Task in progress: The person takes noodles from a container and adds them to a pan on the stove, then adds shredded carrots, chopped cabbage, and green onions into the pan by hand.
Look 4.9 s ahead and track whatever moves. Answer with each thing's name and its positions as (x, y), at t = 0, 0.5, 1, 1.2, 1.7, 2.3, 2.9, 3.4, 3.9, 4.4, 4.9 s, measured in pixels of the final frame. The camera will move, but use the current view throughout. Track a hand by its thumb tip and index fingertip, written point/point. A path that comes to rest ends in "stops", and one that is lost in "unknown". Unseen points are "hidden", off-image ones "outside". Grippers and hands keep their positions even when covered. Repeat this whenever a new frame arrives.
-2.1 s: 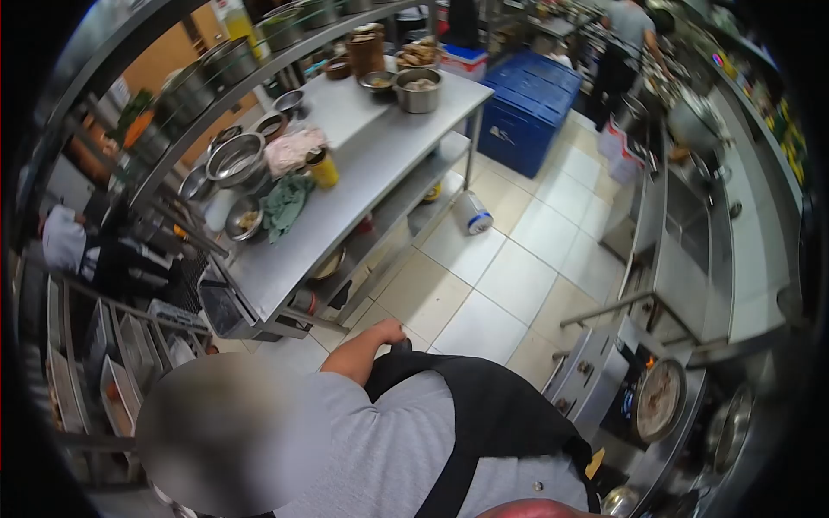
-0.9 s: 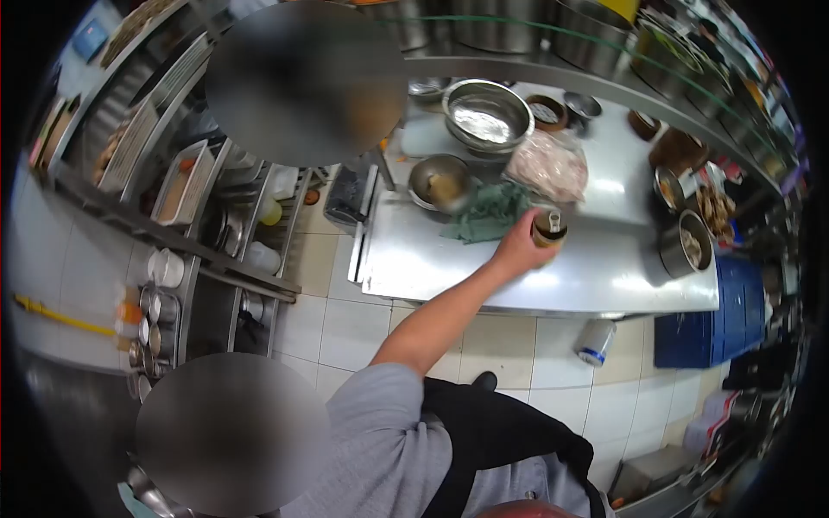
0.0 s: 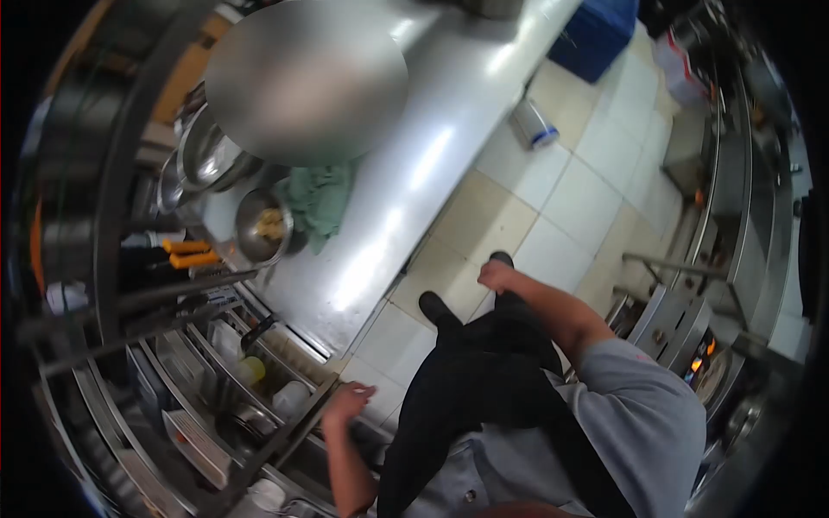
translucent plastic noodle container: hidden hidden (463, 165) (473, 178) (495, 184) stops
large bundle of dried white noodles: hidden hidden hidden (479, 195) (479, 195) (479, 195) (491, 193) (485, 212) (492, 214) (480, 218) (477, 222)
left hand: (374, 390)/(366, 393) (480, 248)/(471, 232) (458, 206)/(449, 185) (458, 207)/(449, 186) (463, 204)/(456, 183) (480, 197)/(479, 202) (474, 187)/(477, 186) (465, 205)/(469, 203) (473, 209)/(475, 210) (465, 212)/(464, 209) (467, 209)/(466, 210)
right hand: (480, 282)/(484, 285) (458, 180)/(453, 187) (465, 164)/(455, 170) (494, 185)/(485, 186) (530, 193)/(532, 190) (507, 179)/(511, 182) (514, 172)/(519, 174) (504, 197)/(502, 201) (509, 195)/(509, 197) (501, 193)/(499, 198) (467, 184)/(468, 194)

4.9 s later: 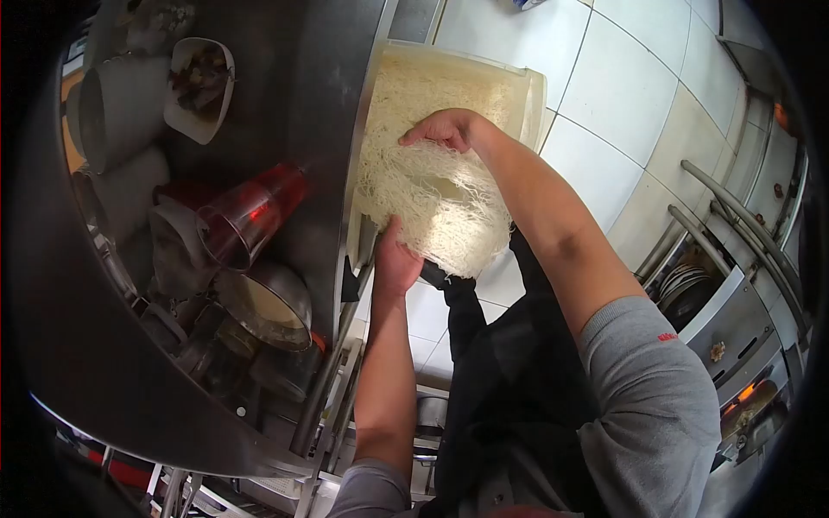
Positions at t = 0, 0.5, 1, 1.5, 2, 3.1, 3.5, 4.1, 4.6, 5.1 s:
large bundle of dried white noodles: (438, 214) (445, 219) (440, 238) (430, 241) (448, 265) (467, 301) (484, 284) (490, 186) (503, 207) (557, 368)
left hand: (403, 219)/(409, 200) (413, 227)/(415, 208) (407, 241)/(406, 220) (410, 250)/(409, 232) (407, 264)/(417, 244) (450, 298)/(460, 280) (453, 271)/(467, 248) (450, 156)/(447, 149) (459, 183)/(466, 166) (486, 385)/(508, 317)
right hand: (398, 144)/(410, 153) (413, 139)/(413, 132) (425, 97)/(433, 98) (385, 139)/(401, 122) (459, 202)/(453, 184) (458, 127)/(459, 113) (505, 142)/(509, 132) (510, 175)/(502, 176) (538, 228)/(516, 202) (658, 419)/(639, 375)

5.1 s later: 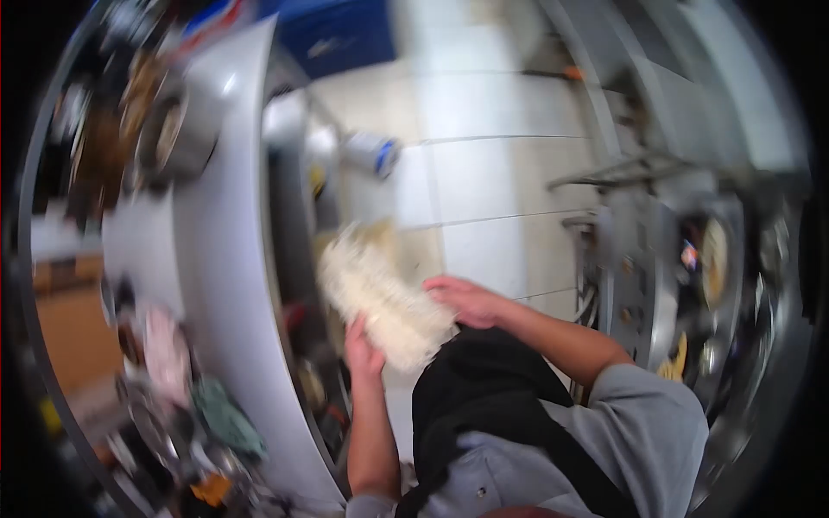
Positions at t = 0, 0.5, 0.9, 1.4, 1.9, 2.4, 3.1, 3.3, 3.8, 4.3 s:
large bundle of dried white noodles: (383, 300) (519, 351) (738, 364) (767, 305) (757, 288) (744, 294) (743, 295) (744, 293) (740, 269) (721, 264)
steel ladle with wooden handle: hidden (681, 377) (681, 377) (681, 377) (681, 377) (674, 379) (693, 385) (710, 360) (722, 352) (716, 335)
left hand: (361, 315)/(368, 299) (497, 365)/(514, 331) (727, 346)/(729, 321) (744, 318)/(732, 316) (748, 292)/(764, 292) (743, 280)/(747, 277) (736, 288)/(738, 285) (745, 276)/(748, 271) (754, 247)/(757, 237) (734, 235)/(735, 229)
right hand: (435, 292)/(422, 288) (550, 449)/(545, 401) (716, 426)/(729, 402) (764, 314)/(765, 308) (741, 304)/(745, 290) (664, 407)/(663, 411) (690, 422)/(690, 419) (703, 416)/(706, 413) (712, 410)/(715, 409) (708, 400)/(713, 399)

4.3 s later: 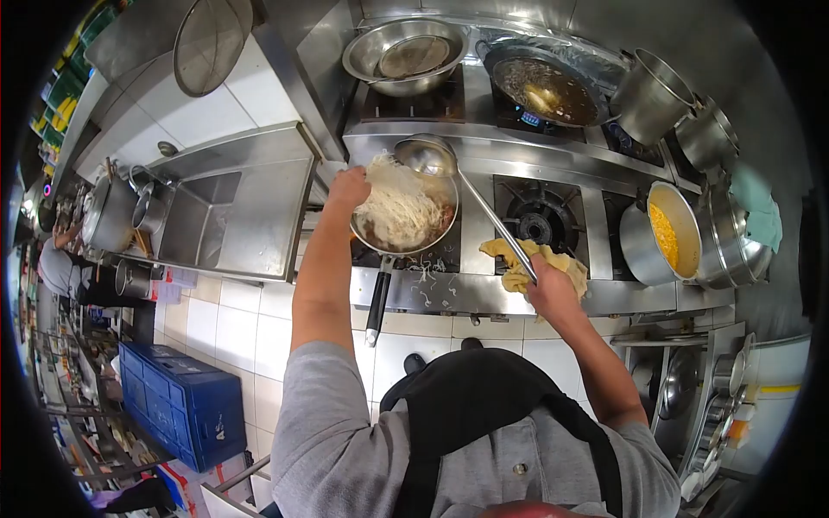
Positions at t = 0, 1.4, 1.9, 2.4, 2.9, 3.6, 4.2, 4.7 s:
steel ladle with wooden handle: (484, 207) (535, 227) (541, 221) (554, 276) (509, 405) (506, 412) (518, 394) (530, 380)
left hand: (365, 184)/(362, 173) (449, 282)/(437, 268) (455, 296)/(446, 281) (457, 301)/(447, 280) (463, 280)/(471, 264) (460, 330)/(462, 317) (416, 301)/(412, 285) (477, 353)/(483, 345)
right hand: (534, 282)/(538, 269) (568, 300)/(570, 292) (570, 296)/(571, 287) (589, 335)/(589, 329) (521, 435)/(519, 436) (506, 430)/(508, 435) (529, 423)/(526, 420) (546, 405)/(545, 404)

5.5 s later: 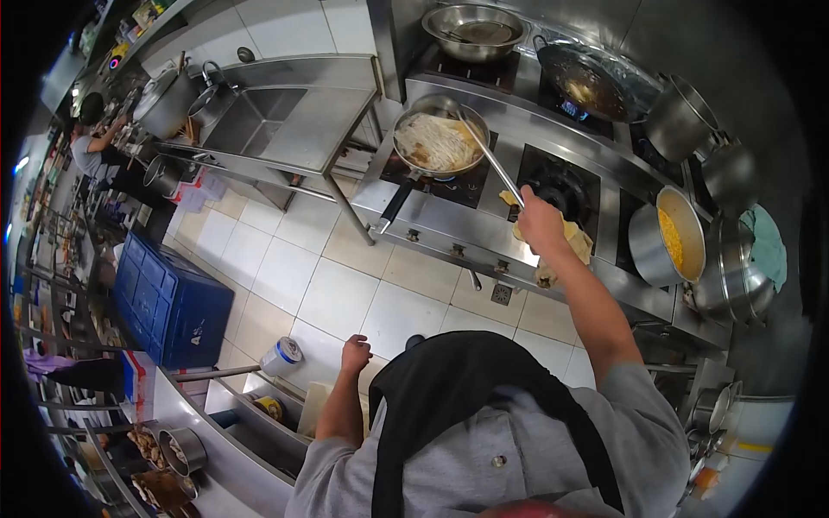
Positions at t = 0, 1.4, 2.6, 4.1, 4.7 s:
small bundle of dried white noodles: hidden hidden hidden (334, 420) (322, 378)
steel ladle with wooden handle: (490, 155) (491, 168) (552, 210) stops
left hand: (367, 345)/(366, 340) (360, 358)/(356, 354) (429, 468)/(429, 468) (358, 442)/(360, 438) (322, 444)/(315, 411)
right hand: (527, 214)/(528, 202) (523, 229)/(519, 212) (458, 307)/(455, 297) (326, 419)/(328, 418) (322, 364)/(325, 364)

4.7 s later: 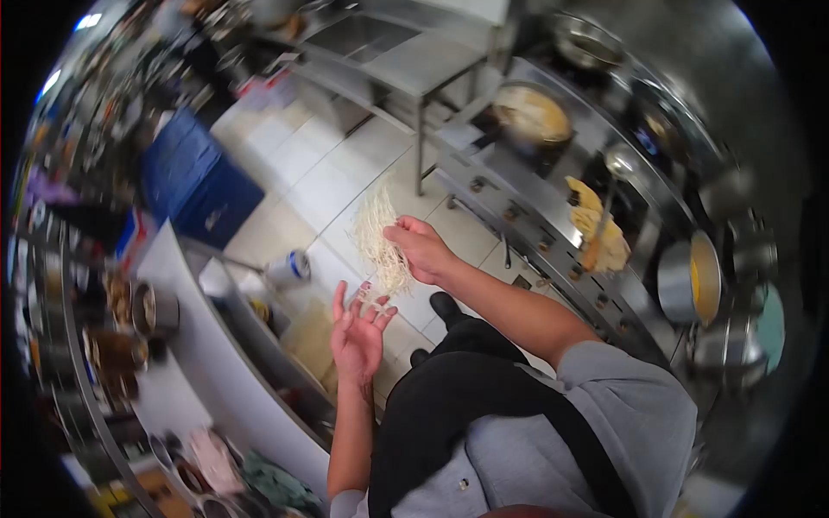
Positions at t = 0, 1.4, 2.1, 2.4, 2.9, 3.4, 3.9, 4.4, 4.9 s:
small bundle of dried white noodles: (381, 242) (551, 89) (556, 88) (546, 94) (541, 86) (527, 82) hidden hidden hidden
steel ladle with wooden handle: (606, 207) (607, 202) (614, 188) (613, 176) (597, 135) (573, 136) (577, 127) (582, 152) (618, 206)
left hand: (351, 311)/(351, 280) (548, 76)/(544, 73) (552, 74)/(548, 61) (540, 76)/(533, 68) (531, 68)/(523, 66) (469, 57)/(466, 57) (408, 130)/(407, 137) (385, 174)/(382, 180) (577, 25)/(570, 28)
right hand: (386, 229)/(387, 232) (597, 228)/(604, 232) (617, 219)/(620, 222) (616, 217)/(619, 217) (618, 179)/(624, 174) (610, 171)/(609, 163) (613, 158)/(612, 150) (604, 192)/(608, 191) (613, 233)/(614, 233)

